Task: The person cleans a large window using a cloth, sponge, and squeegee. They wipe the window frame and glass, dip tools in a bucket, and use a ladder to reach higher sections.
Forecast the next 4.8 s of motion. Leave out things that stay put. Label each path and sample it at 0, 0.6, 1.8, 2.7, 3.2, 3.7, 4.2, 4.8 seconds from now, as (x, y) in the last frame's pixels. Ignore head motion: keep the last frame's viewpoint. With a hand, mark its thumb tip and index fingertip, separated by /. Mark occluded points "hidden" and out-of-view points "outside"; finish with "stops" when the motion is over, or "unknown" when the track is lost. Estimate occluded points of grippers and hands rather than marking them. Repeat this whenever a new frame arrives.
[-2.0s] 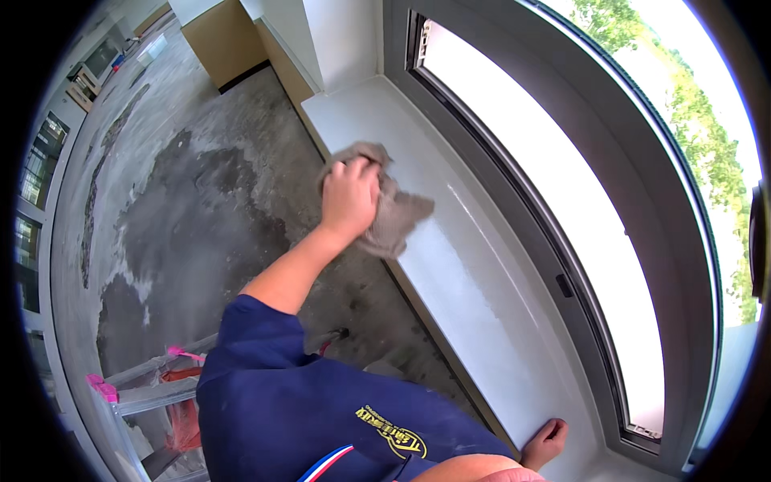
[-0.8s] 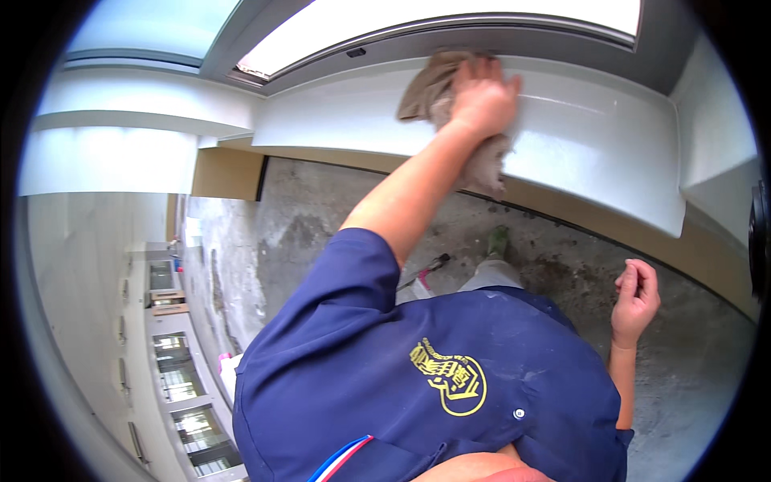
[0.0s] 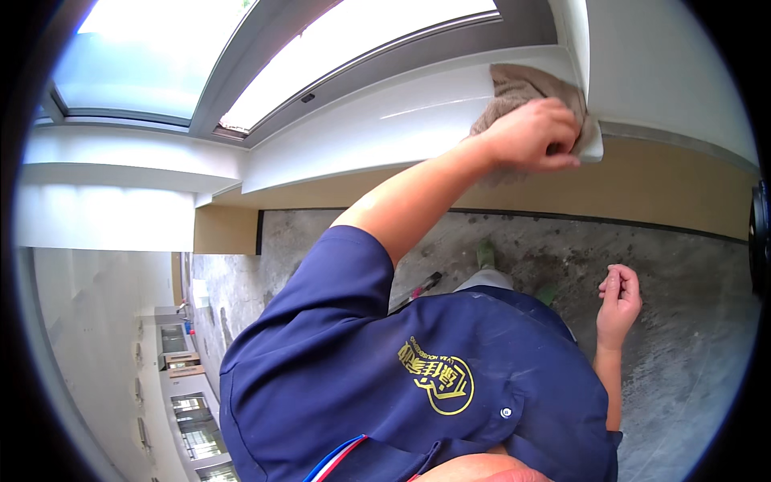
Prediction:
brown cleaning cloth: (536, 102) (518, 133) (258, 101) (276, 88) (217, 130) (224, 130) (256, 89) outside
left hand: (573, 164)/(558, 148) (476, 177)/(492, 165) (237, 102)/(238, 94) (259, 91)/(263, 80) (197, 131)/(195, 130) (202, 116)/(202, 105) (236, 68)/(234, 50) outside
right hand: (614, 272)/(610, 269) (616, 260)/(613, 258) (465, 142)/(467, 148) (450, 166)/(453, 170) (503, 198)/(503, 202) (499, 202)/(500, 207) (488, 184)/(489, 188) (526, 298)/(525, 296)

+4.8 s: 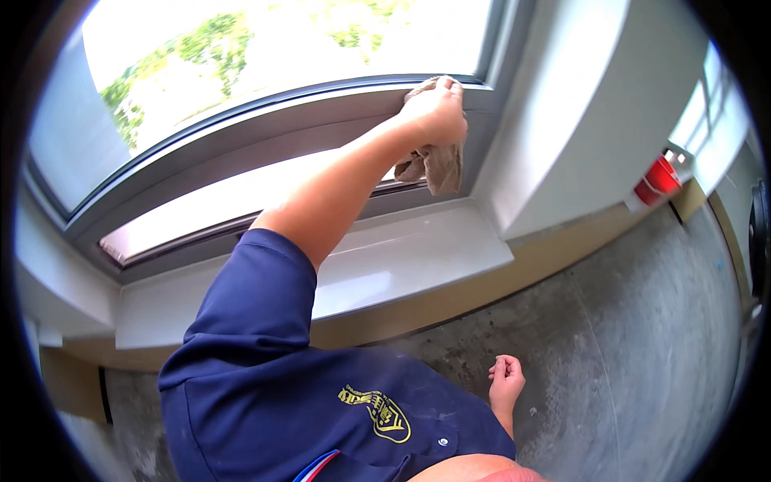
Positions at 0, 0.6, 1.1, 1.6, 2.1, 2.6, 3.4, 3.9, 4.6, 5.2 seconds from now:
brown cleaning cloth: (434, 157) (548, 173) (562, 415) (573, 380) (581, 340) (600, 286) (599, 260) (639, 263) (648, 299) (649, 303)
aluminium stepladder with pink trim: hidden hidden hidden outside outside (654, 452) (698, 285) (684, 249) stops
left hand: (453, 115)/(453, 86) (558, 135)/(561, 124) (595, 400)/(597, 406) (596, 365)/(598, 366) (595, 323)/(595, 324) (604, 269)/(606, 269) (596, 243)/(596, 241) (639, 250)/(638, 247) (648, 287)/(647, 285) (655, 295)/(643, 291)
right hand: (501, 358)/(498, 359) (520, 472)/(520, 470) unknown

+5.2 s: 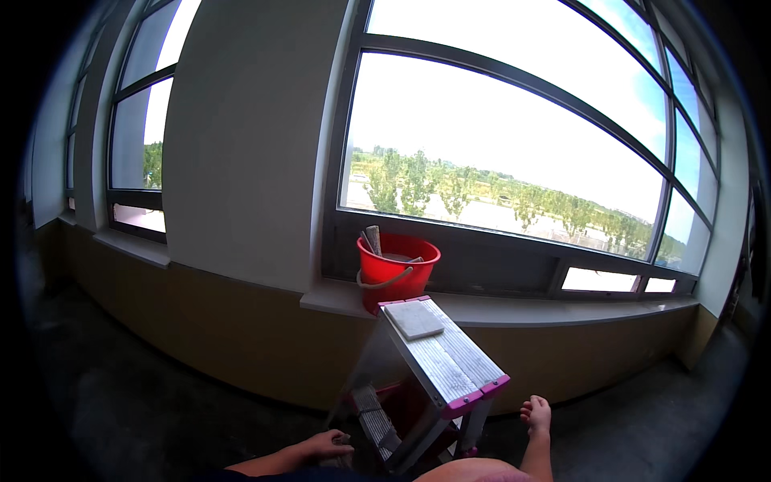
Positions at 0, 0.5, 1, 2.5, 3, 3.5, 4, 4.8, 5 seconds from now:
brown cleaning cloth: (340, 455) hidden hidden outside (553, 360) (464, 356) (466, 352) (533, 304) (499, 274)
aluminium stepladder with pink trim: (422, 386) (420, 393) (439, 390) (508, 358) (508, 358) (459, 369) (451, 370) (444, 369) (444, 369)
left hand: (351, 448)/(343, 436) (395, 469)/(380, 448) (398, 453)/(386, 435) (432, 471)/(420, 474) (551, 362)/(548, 352) (456, 343)/(446, 339) (455, 338)/(446, 338) (560, 298)/(537, 290) (480, 296)/(457, 291)
right hand: (534, 395)/(531, 396) (449, 405)/(441, 412) (460, 414)/(456, 418) (532, 416)/(527, 421) (515, 396)/(504, 404) (454, 374)/(443, 384) (441, 392)/(436, 395) (534, 303)/(516, 293) (514, 270)/(503, 261)

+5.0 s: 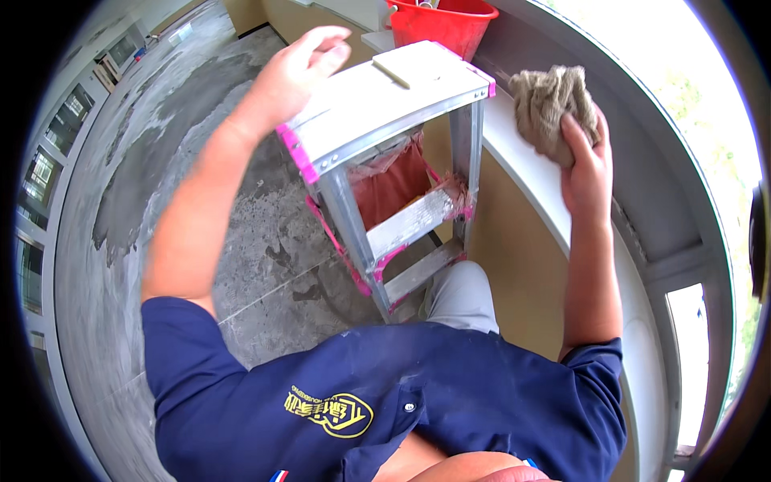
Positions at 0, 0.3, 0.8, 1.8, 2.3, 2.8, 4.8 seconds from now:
brown cleaning cloth: (552, 111) outside (454, 39) (561, 145) stops
red plastic bucket: (441, 27) (441, 27) (444, 9) (531, 76) stops
white rectangular sponge pad: (407, 65) (407, 65) (407, 65) (407, 65) (407, 65) (407, 65) (430, 74)
left hand: (343, 50)/(345, 37) (330, 84)/(324, 105) (327, 108)/(315, 125) (328, 110)/(317, 129) (336, 107)/(323, 129) (325, 110)/(317, 124) (409, 106)/(398, 102)
right hand: (569, 117)/(574, 95) outside (462, 39)/(466, 39) (559, 132)/(565, 124) (547, 92)/(542, 98) (515, 144)/(518, 158) (534, 127)/(538, 124)

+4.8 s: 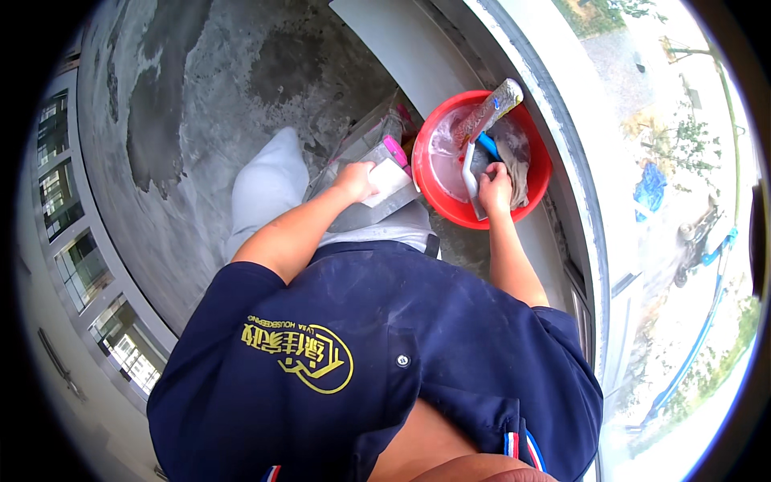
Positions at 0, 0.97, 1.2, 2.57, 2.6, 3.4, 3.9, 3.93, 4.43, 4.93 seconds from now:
white rectangular sponge pad: (385, 182) (379, 155) (372, 152) (364, 155) (367, 155) (360, 147) (356, 141) (355, 140) (312, 93) hidden
blue-handled fluffy window washer: (490, 114) (494, 121) (481, 117) (490, 134) (497, 142) (558, 177) (537, 149) (528, 141) (501, 128) (498, 114)
left hand: (377, 190)/(372, 172) (378, 168)/(373, 149) (379, 169)/(373, 147) (379, 168)/(376, 144) (377, 164)/(374, 140) unknown
right hand: (485, 176)/(492, 170) (495, 166)/(505, 155) (487, 172)/(498, 155) (486, 174)/(501, 164) (487, 178)/(502, 169) (513, 193)/(520, 186) (493, 194)/(486, 186) (491, 190)/(483, 181) (482, 169)/(478, 170) (492, 161)/(487, 165)

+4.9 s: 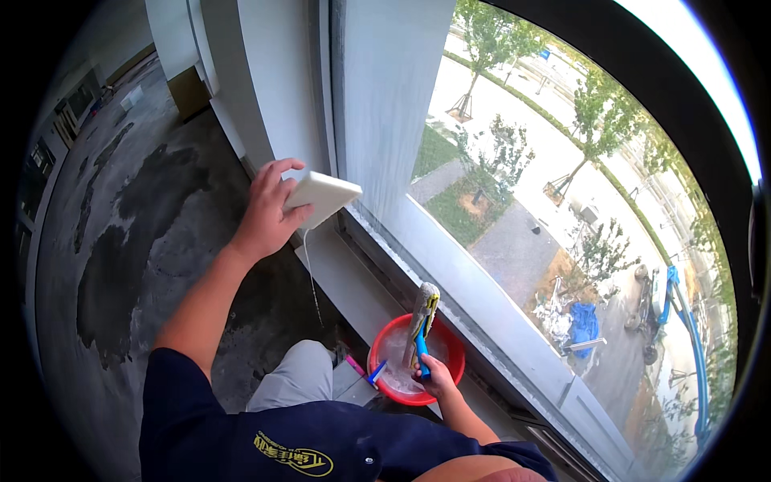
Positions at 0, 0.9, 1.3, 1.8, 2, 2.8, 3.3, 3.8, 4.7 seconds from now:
white rectangular sponge pad: (320, 199) (474, 43) (473, 49) (476, 48) (478, 47) (488, 40) (484, 42) (460, 39) (482, 42)
blue-handled fluffy window washer: (420, 323) (413, 287) (590, 402) hidden hidden hidden hidden hidden hidden
left hand: (309, 202)/(299, 188) (455, 38)/(445, 25) (450, 38)/(443, 25) (453, 44)/(445, 33) (455, 38)/(448, 32) (468, 32)/(465, 36) (464, 33)/(461, 32) (445, 26)/(448, 17) (454, 9)/(466, 3)
right hand: (424, 355)/(421, 359) (418, 331)/(417, 336) (565, 408)/(572, 406) unknown

